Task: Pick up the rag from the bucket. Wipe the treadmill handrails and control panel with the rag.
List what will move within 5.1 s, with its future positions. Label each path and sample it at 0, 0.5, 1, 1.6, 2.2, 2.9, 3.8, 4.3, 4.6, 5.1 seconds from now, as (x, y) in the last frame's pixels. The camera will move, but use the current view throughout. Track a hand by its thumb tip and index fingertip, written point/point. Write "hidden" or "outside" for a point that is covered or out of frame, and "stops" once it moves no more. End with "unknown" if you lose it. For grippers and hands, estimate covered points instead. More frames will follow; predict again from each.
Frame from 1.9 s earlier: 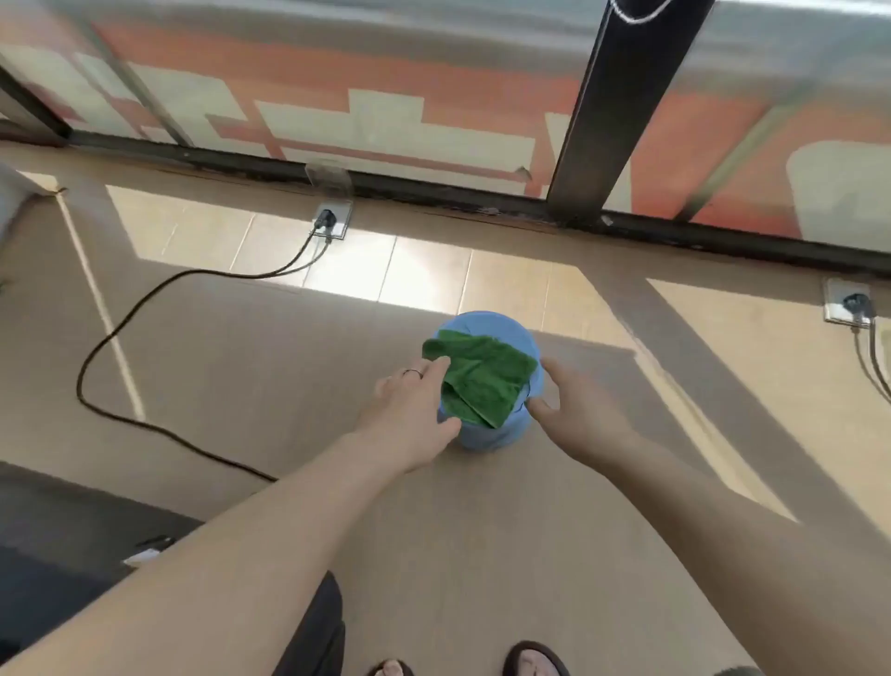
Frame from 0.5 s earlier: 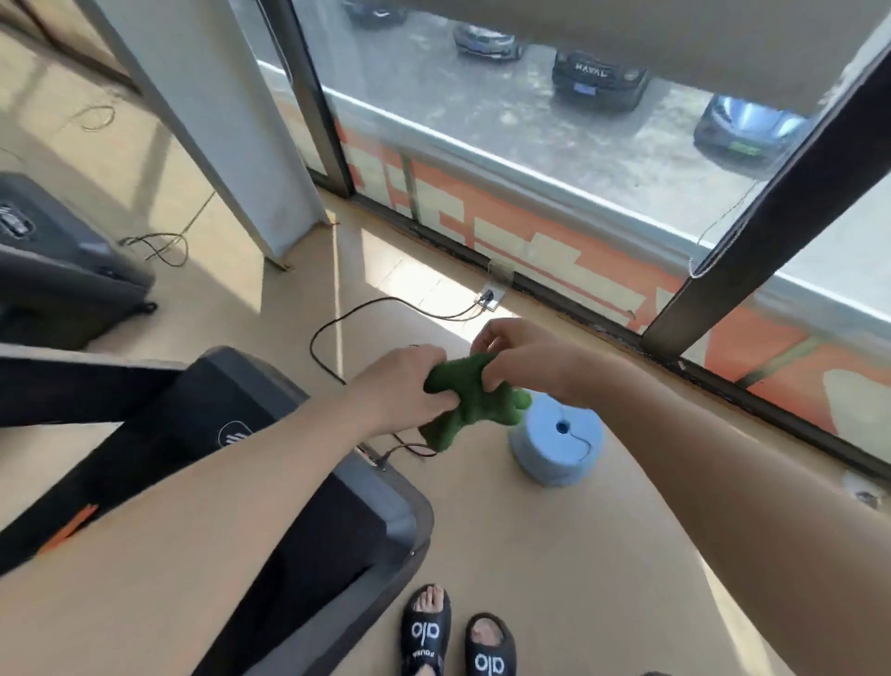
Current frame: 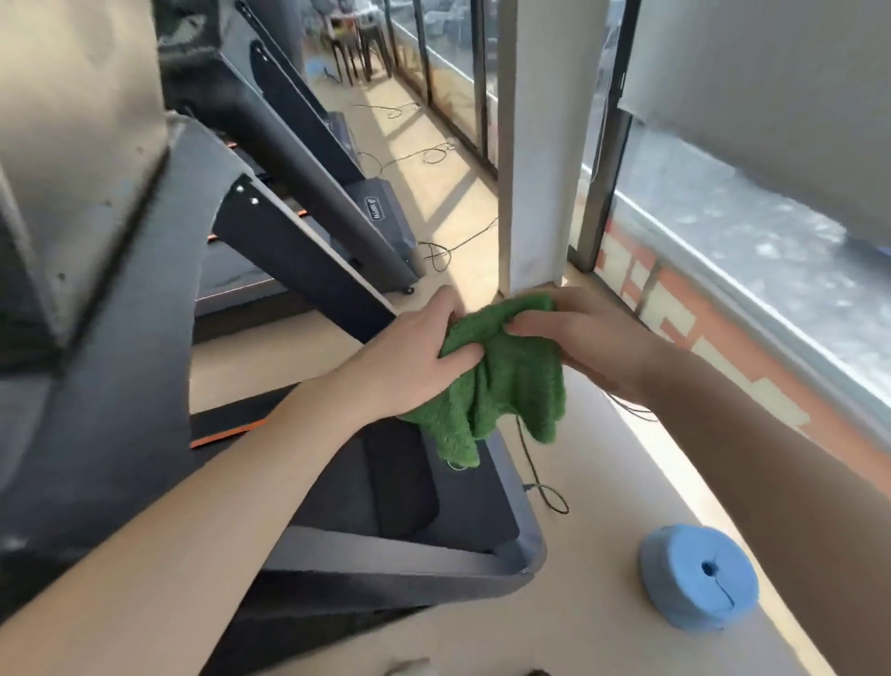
green rag: (498, 376) (84, 378) outside outside outside outside outside outside outside outside
left hand: (489, 343)/(466, 333) outside outside outside outside outside outside outside outside outside
right hand: (504, 326)/(495, 324) (21, 251)/(36, 281) outside outside outside outside outside outside outside outside

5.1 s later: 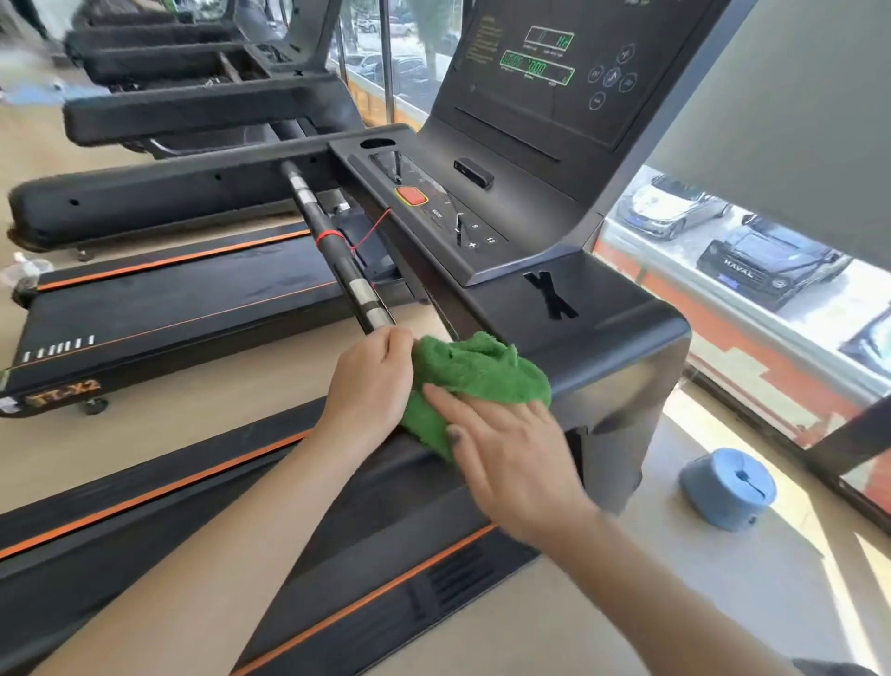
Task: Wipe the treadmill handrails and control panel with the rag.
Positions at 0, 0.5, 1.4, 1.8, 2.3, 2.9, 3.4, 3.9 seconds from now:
green rag: (473, 379) (396, 393) (399, 408) (387, 431) (64, 574) (133, 551) outside outside
left hand: (401, 327)/(419, 354) (284, 404)/(297, 436) (229, 382)/(286, 414) (116, 404)/(162, 449) outside outside outside outside
right hand: (458, 418)/(433, 386) (359, 440)/(346, 415) (337, 423)/(344, 445) (389, 393)/(395, 408) (17, 537)/(40, 589) (148, 488)/(167, 535) outside outside

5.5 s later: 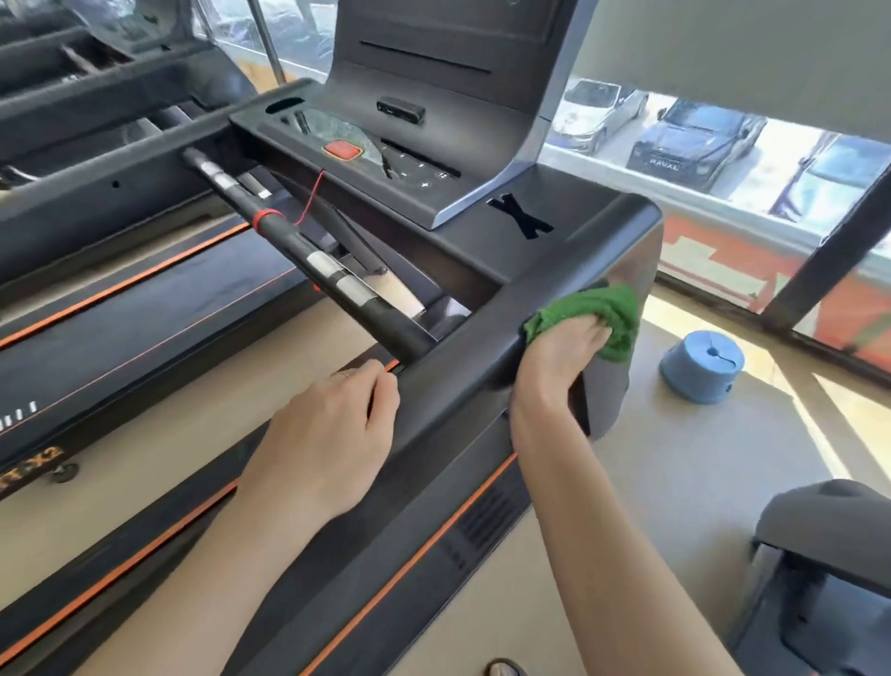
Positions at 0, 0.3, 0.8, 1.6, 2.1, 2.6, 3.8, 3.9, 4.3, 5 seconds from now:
green rag: (592, 315) (486, 385) (559, 312) (373, 386) outside (199, 553) outside outside (174, 539) (284, 522)
left hand: (377, 371)/(364, 416) (379, 376)/(372, 418) (378, 373)/(371, 418) (232, 372)/(288, 414) outside outside/(66, 594) (3, 510)/(61, 519) outside/(76, 466) (110, 412)/(181, 340) (366, 331)/(372, 297)
right hand: (586, 335)/(596, 322) (475, 398)/(517, 354) (530, 340)/(554, 321) (350, 441)/(344, 401) outside (143, 515)/(214, 530) outside outside (147, 533)/(179, 567) (190, 541)/(266, 525)

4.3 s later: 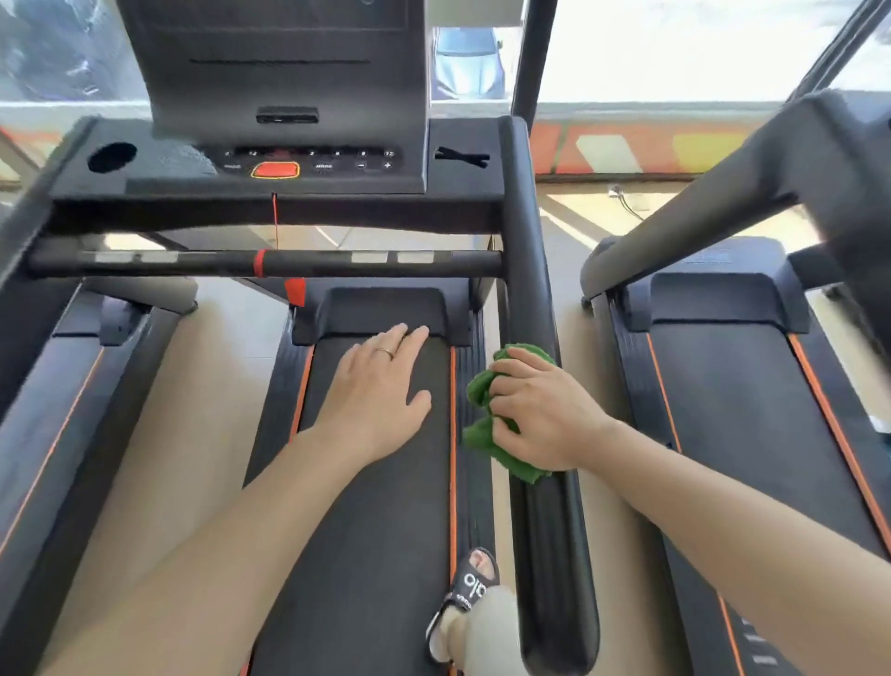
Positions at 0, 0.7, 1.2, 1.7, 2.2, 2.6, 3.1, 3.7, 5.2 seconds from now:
green rag: (504, 411) (513, 384) (501, 287) (513, 249) (494, 243) (448, 266) (448, 274) (393, 273) (437, 265)
left hand: (425, 382)/(421, 320) (434, 279)/(416, 258) (427, 275)/(417, 257) (431, 275)/(418, 256) (419, 275)/(419, 252) (382, 279)/(380, 259) (384, 280)/(372, 259) (382, 283)/(378, 270) (386, 277)/(370, 260)
right hand: (497, 415)/(512, 424) (490, 426)/(499, 399) (492, 316)/(495, 309) (504, 270)/(516, 247) (487, 272)/(474, 251) (459, 293)/(447, 251) (452, 281)/(452, 268) (393, 276)/(394, 264) (464, 280)/(454, 259)

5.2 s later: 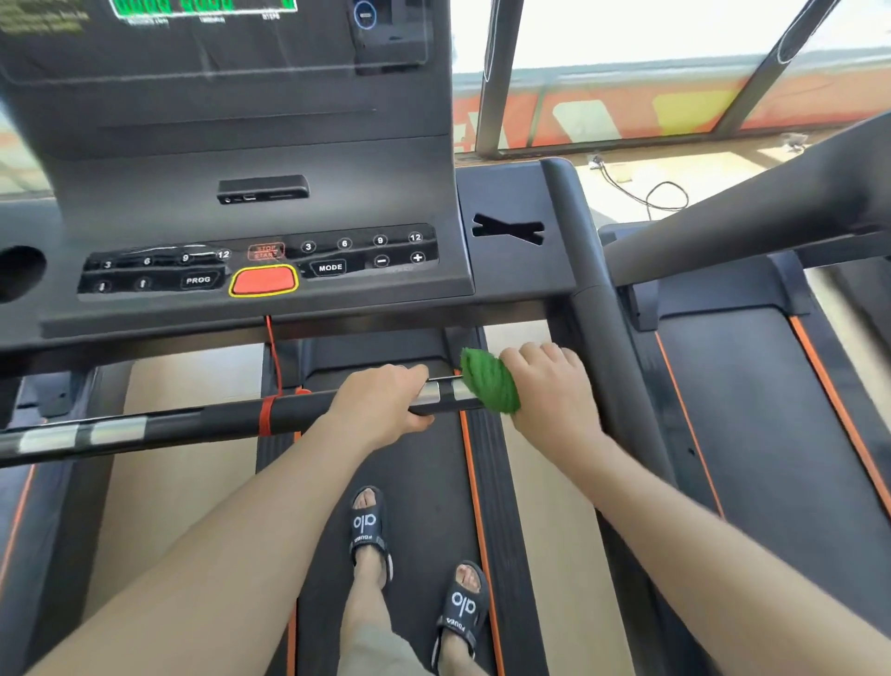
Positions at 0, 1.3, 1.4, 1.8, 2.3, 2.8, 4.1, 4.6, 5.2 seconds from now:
green rag: (494, 381) (415, 387) (325, 398) (414, 388) (298, 409) (300, 403) (195, 421) (236, 412) (228, 416)
left hand: (434, 408)/(410, 388) (248, 436)/(240, 403) (249, 432)/(241, 402) (245, 435)/(235, 410) (224, 441)/(236, 406) (225, 443)/(234, 407) (157, 440)/(167, 427) (160, 441)/(163, 418) (103, 457)/(109, 420)
right hand: (532, 399)/(517, 373) (418, 412)/(419, 380) (340, 432)/(337, 392) (428, 419)/(434, 383) (303, 457)/(314, 392) (320, 430)/(310, 397) (158, 473)/(188, 403) (242, 434)/(223, 409) (229, 458)/(210, 409)

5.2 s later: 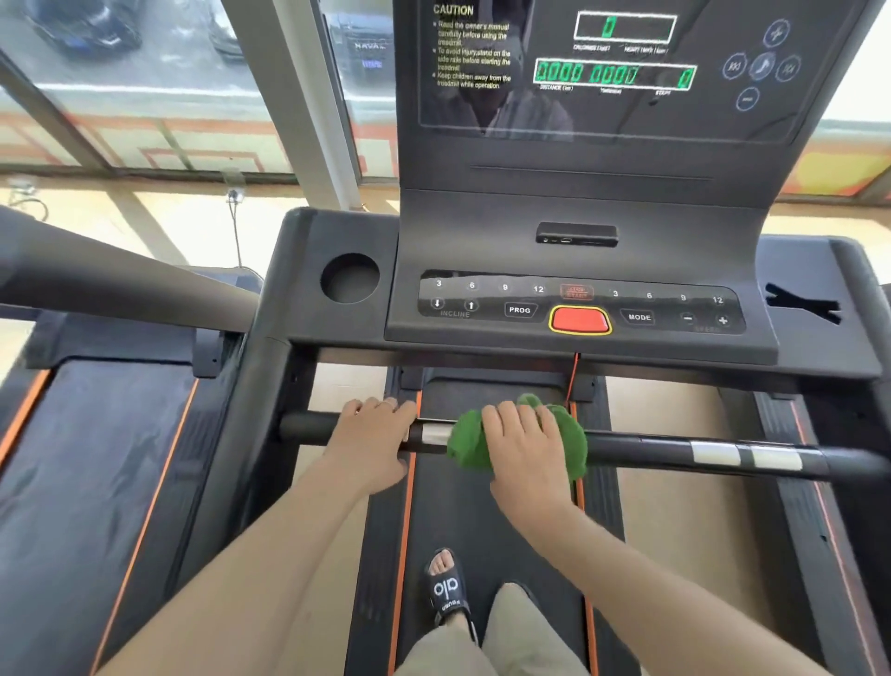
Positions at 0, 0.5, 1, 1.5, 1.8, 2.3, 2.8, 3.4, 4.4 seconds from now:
green rag: (512, 435) (464, 438) (464, 437) (361, 425) (341, 437) (365, 417) (488, 367) (823, 209) (817, 235)
left hand: (402, 451)/(406, 418) (391, 453)/(402, 423) (375, 452)/(377, 394) (273, 456)/(256, 375) (275, 461)/(252, 378) (289, 476)/(256, 384) (448, 375)/(454, 304) (791, 256)/(811, 205) (774, 269)/(779, 227)
right hand: (511, 474)/(496, 425) (468, 468)/(471, 435) (480, 459)/(475, 433) (367, 454)/(348, 414) (334, 457)/(340, 428) (328, 448)/(313, 411) (493, 365)/(486, 335) (804, 221)/(792, 207) (805, 246)/(805, 221)

